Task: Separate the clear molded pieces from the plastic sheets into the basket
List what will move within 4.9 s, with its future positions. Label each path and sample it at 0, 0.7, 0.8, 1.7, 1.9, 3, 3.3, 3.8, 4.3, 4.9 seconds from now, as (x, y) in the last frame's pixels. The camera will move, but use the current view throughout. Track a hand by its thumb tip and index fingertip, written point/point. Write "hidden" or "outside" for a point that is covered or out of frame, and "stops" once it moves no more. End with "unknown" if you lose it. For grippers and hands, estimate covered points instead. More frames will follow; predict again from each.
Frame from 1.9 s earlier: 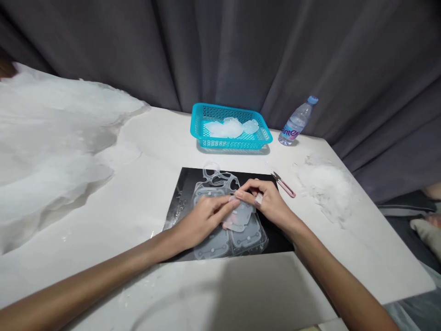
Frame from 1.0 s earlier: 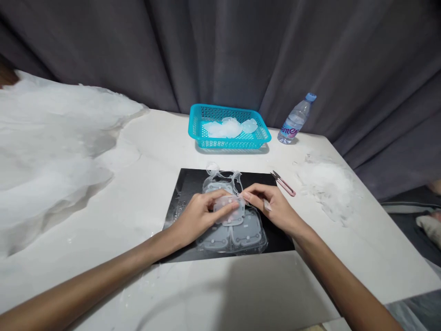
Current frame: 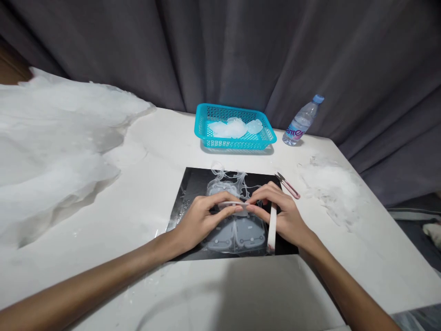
white craft knife: (272, 226) (273, 226) (274, 226) (275, 222) (277, 216) (271, 223) (269, 225) (266, 232) (261, 231) (267, 232)
left hand: (241, 208)/(243, 210) (239, 206)/(243, 207) (240, 207)/(242, 207) (240, 199)/(236, 200) (243, 206)/(233, 196) (237, 197)/(231, 207) (239, 205)/(237, 208) (240, 208)/(242, 206) (241, 209)/(239, 212) (235, 206)/(242, 207)
right hand: (249, 209)/(247, 207) (251, 206)/(250, 205) (250, 206)/(248, 202) (251, 203)/(255, 200) (255, 196)/(256, 197) (248, 202)/(254, 202) (247, 205)/(242, 190) (250, 204)/(246, 203) (247, 205)/(240, 197) (249, 207)/(247, 203)

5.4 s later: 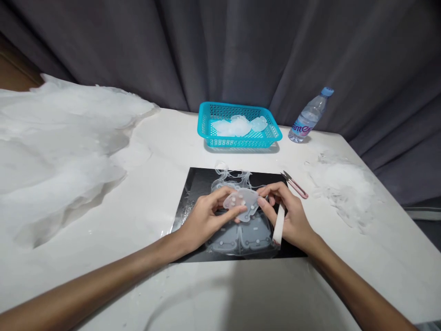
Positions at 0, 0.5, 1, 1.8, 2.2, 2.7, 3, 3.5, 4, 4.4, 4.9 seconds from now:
white craft knife: (279, 225) (280, 226) (282, 225) (278, 232) (277, 126) (272, 209) (259, 232) (255, 238) (265, 243) (254, 243) (254, 240)
clear molded plastic sheet: (238, 225) (238, 225) (238, 225) (238, 225) (238, 225) (238, 225) (238, 225) (238, 225) (238, 225) (238, 225) (231, 210)
clear molded plastic piece: (242, 203) (246, 207) (248, 207) (252, 211) (253, 129) (256, 125) stops
clear molded plastic piece: hidden hidden hidden hidden (216, 209) (216, 209) (216, 209) (216, 209) (216, 209) (216, 209) (219, 198)
left hand: (247, 210)/(241, 206) (246, 210)/(246, 215) (246, 209)/(240, 218) (245, 215)/(249, 215) (225, 230)/(236, 204) (224, 233)/(230, 208) (226, 234)/(233, 204) (228, 236)/(231, 200) (230, 239)/(231, 198) (227, 237)/(231, 198) (223, 211)/(215, 213)
right hand: (260, 201)/(262, 195) (258, 202)/(259, 200) (261, 203)/(258, 191) (262, 203)/(257, 204) (266, 117)/(263, 122) (240, 204)/(242, 208) (229, 224)/(228, 225) (229, 228)/(224, 230) (237, 229)/(232, 233) (230, 228)/(226, 229) (231, 218)/(222, 206)

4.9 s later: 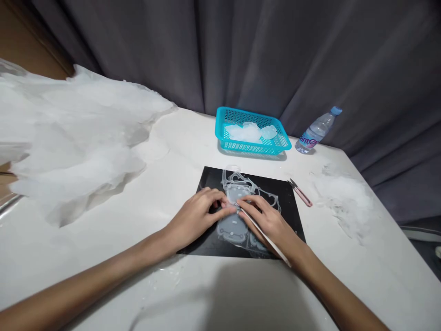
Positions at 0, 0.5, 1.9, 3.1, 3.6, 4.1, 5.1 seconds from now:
white craft knife: (265, 238) (298, 200) (256, 224) (274, 213) (275, 219) (258, 202) (278, 219)
clear molded plastic sheet: (245, 208) (249, 211) (246, 198) (252, 214) (249, 211) (249, 210) (249, 218)
clear molded plastic piece: (237, 195) (258, 184) (237, 210) (237, 222) (238, 219) (237, 228) (249, 208)
left hand: (237, 209)/(227, 210) (233, 211)/(221, 220) (246, 207)/(248, 207) (243, 211)/(241, 219) (242, 215)/(240, 218) (238, 222)/(236, 225) (242, 227)/(240, 205)
right hand: (244, 216)/(236, 204) (271, 180)/(266, 182) (252, 205)/(249, 207) (258, 189)/(259, 195) (249, 210)/(248, 216) (259, 187)/(259, 193) (260, 200)/(257, 201)

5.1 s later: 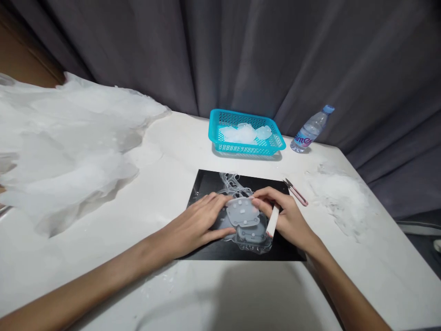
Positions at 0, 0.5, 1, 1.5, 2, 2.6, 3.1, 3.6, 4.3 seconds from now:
white craft knife: (273, 221) (279, 207) (281, 206) (275, 214) (270, 215) (281, 147) (265, 137) (293, 152) (286, 236)
clear molded plastic sheet: (243, 221) (241, 218) (234, 210) (233, 221) (233, 221) (228, 202) (226, 202) (228, 204) (230, 199)
clear molded plastic piece: (243, 211) (247, 204) (247, 200) (239, 203) (237, 206) (256, 145) (254, 136) (264, 133) (264, 133)
left hand: (237, 231)/(235, 208) (232, 224)/(233, 217) (236, 221)/(240, 206) (227, 204)/(226, 203) (228, 205)/(229, 199) (234, 227)/(240, 214) (240, 239)/(244, 227) (236, 258)/(246, 230) (237, 262)/(250, 233)
right hand: (254, 202)/(251, 203) (257, 192)/(257, 196) (258, 192)/(258, 192) (253, 198)/(253, 193) (249, 201)/(250, 200) (265, 140)/(269, 143) (262, 134)/(261, 135) (283, 135)/(271, 141) (258, 233)/(253, 233)

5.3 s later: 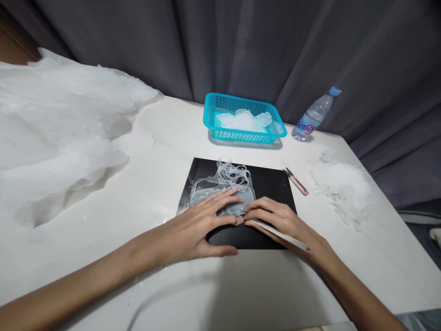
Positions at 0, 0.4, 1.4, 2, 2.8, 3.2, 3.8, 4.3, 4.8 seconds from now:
white craft knife: (279, 234) (293, 175) (254, 221) (268, 191) (270, 246) (269, 244) (256, 238) (262, 248) (254, 243)
clear molded plastic sheet: (225, 187) (225, 186) (223, 186) (234, 188) (230, 184) stops
clear molded plastic piece: (240, 200) (256, 163) (227, 216) (235, 212) (229, 211) (223, 214) (223, 201) (224, 214) (225, 218)
left hand: (234, 253)/(247, 225) (231, 245)/(245, 221) (230, 207)/(226, 205) (228, 217)/(232, 214) (226, 219)/(238, 212) (227, 215)/(236, 211) (225, 200)/(220, 195) (226, 218)/(227, 203) (224, 221)/(235, 203)
right hand: (251, 223)/(242, 220) (269, 171)/(258, 172) (233, 204)/(232, 208) (257, 183)/(256, 177) (246, 211)/(238, 208) (243, 210)/(236, 211) (239, 214)/(237, 214) (244, 212)/(238, 212) (240, 218)/(235, 217)

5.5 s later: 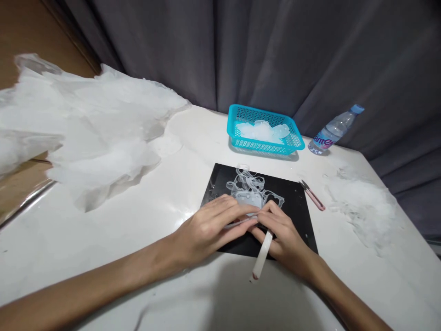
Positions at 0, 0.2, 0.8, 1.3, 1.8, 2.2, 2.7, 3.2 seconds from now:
white craft knife: (262, 256) (274, 243) (281, 251) (303, 129) (295, 229) (287, 236) (288, 240) (285, 240)
clear molded plastic piece: (241, 222) (248, 218) (252, 218) (282, 126) (281, 131) stops
left hand: (247, 223)/(261, 209) (247, 220)/(256, 216) (247, 221)/(254, 221) (241, 228)/(247, 220) (234, 262)/(254, 221) (231, 257)/(252, 224) (235, 258)/(250, 223) (235, 255)/(250, 225)
right hand: (251, 226)/(253, 235) (261, 216)/(260, 217) (267, 218)/(263, 215) (303, 112)/(293, 128) (261, 218)/(259, 218) (256, 229)/(253, 228) stops

